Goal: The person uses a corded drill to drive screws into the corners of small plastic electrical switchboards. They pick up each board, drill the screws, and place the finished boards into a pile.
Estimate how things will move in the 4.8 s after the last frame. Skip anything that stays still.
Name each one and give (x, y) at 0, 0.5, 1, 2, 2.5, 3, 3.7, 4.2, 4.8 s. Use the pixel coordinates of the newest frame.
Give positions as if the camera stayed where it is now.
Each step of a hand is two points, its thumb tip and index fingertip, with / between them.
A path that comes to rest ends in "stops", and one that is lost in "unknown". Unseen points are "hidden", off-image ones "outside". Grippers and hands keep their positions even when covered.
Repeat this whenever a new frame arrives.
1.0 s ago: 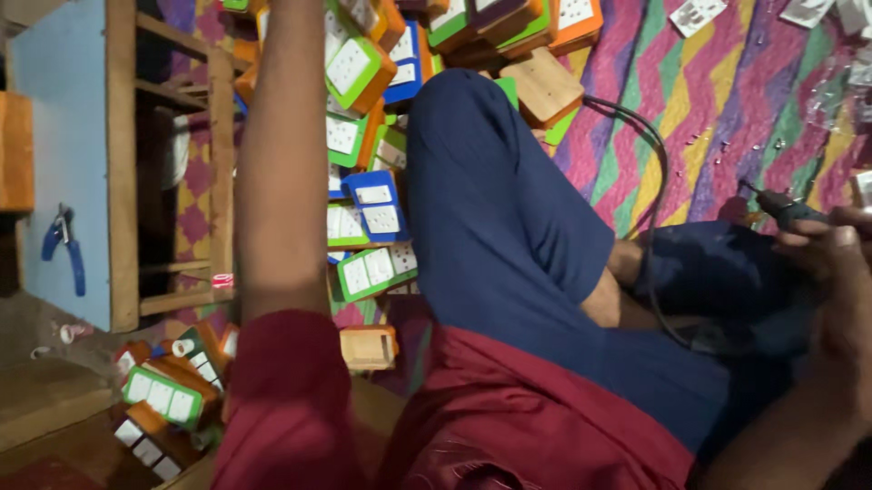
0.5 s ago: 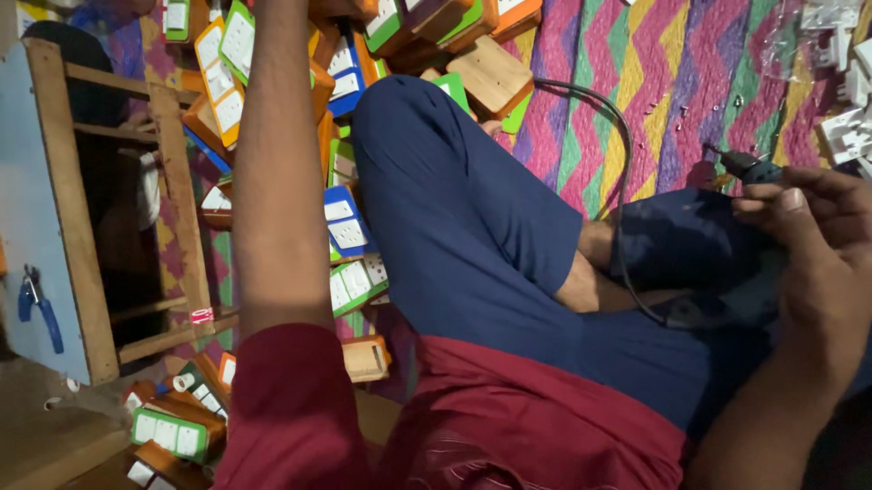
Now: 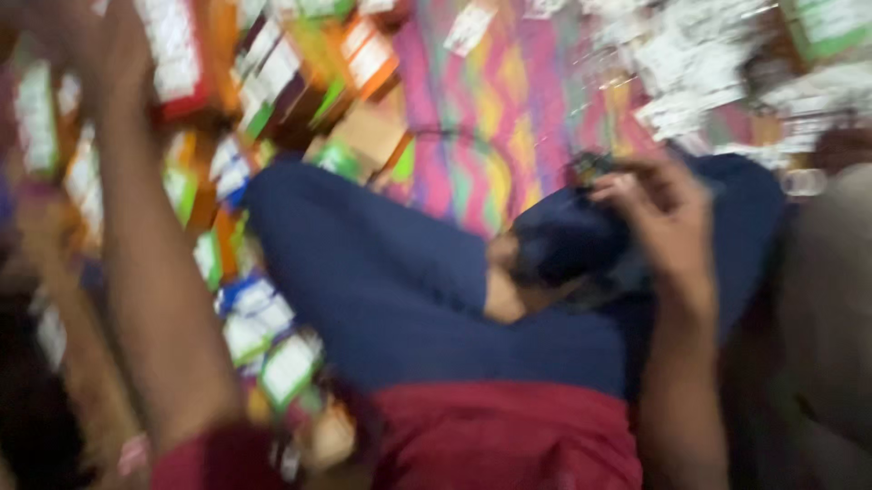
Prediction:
teal corded drill: (610, 180) (629, 201) (623, 200) (664, 203) (664, 203) (664, 203) (663, 193) (691, 158) (682, 167)
small green-faced switchboard: hidden (848, 11) (779, 19) (468, 100) (470, 87) (474, 84) (527, 95) (534, 82) (545, 83)
left hand: outside outside (694, 43)/outside (474, 125)/(425, 90) (492, 104)/(442, 78) (501, 100)/(447, 67) (540, 131)/(517, 72) (551, 113)/(533, 53) (561, 114)/(544, 46)
right hand: (621, 182)/(620, 167) (593, 170)/(590, 157) (512, 212)/(524, 204) (548, 206)/(548, 186) outside unknown

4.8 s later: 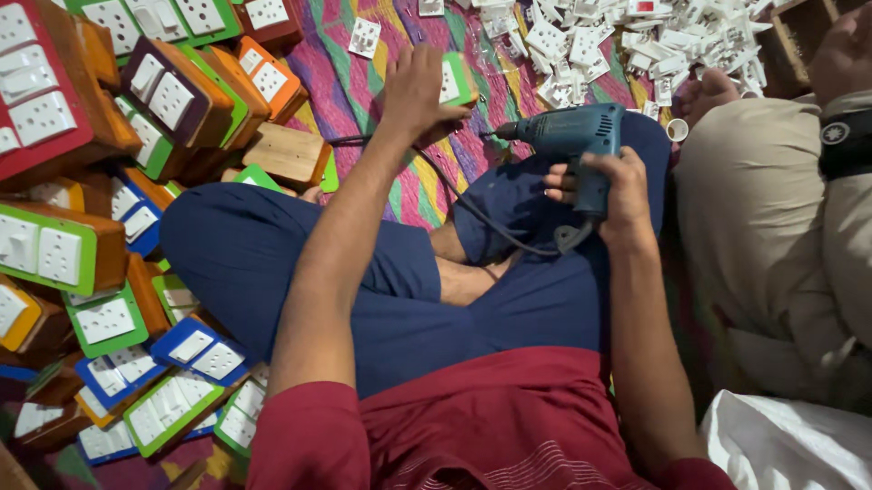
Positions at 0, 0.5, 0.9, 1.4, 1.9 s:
teal corded drill: (582, 136) (567, 149) (565, 149) (590, 156) (587, 155)
small green-faced switchboard: (448, 82) (446, 78) (439, 77) (452, 98) (458, 107)
left hand: (469, 109)/(439, 48) (467, 104)/(424, 45) (452, 53)/(435, 49) (466, 62)/(469, 66) (475, 72)/(470, 89)
right hand: (588, 160)/(579, 152) (555, 183)/(572, 147) (551, 179)/(565, 145) (586, 202)/(586, 163) (579, 198)/(585, 162)

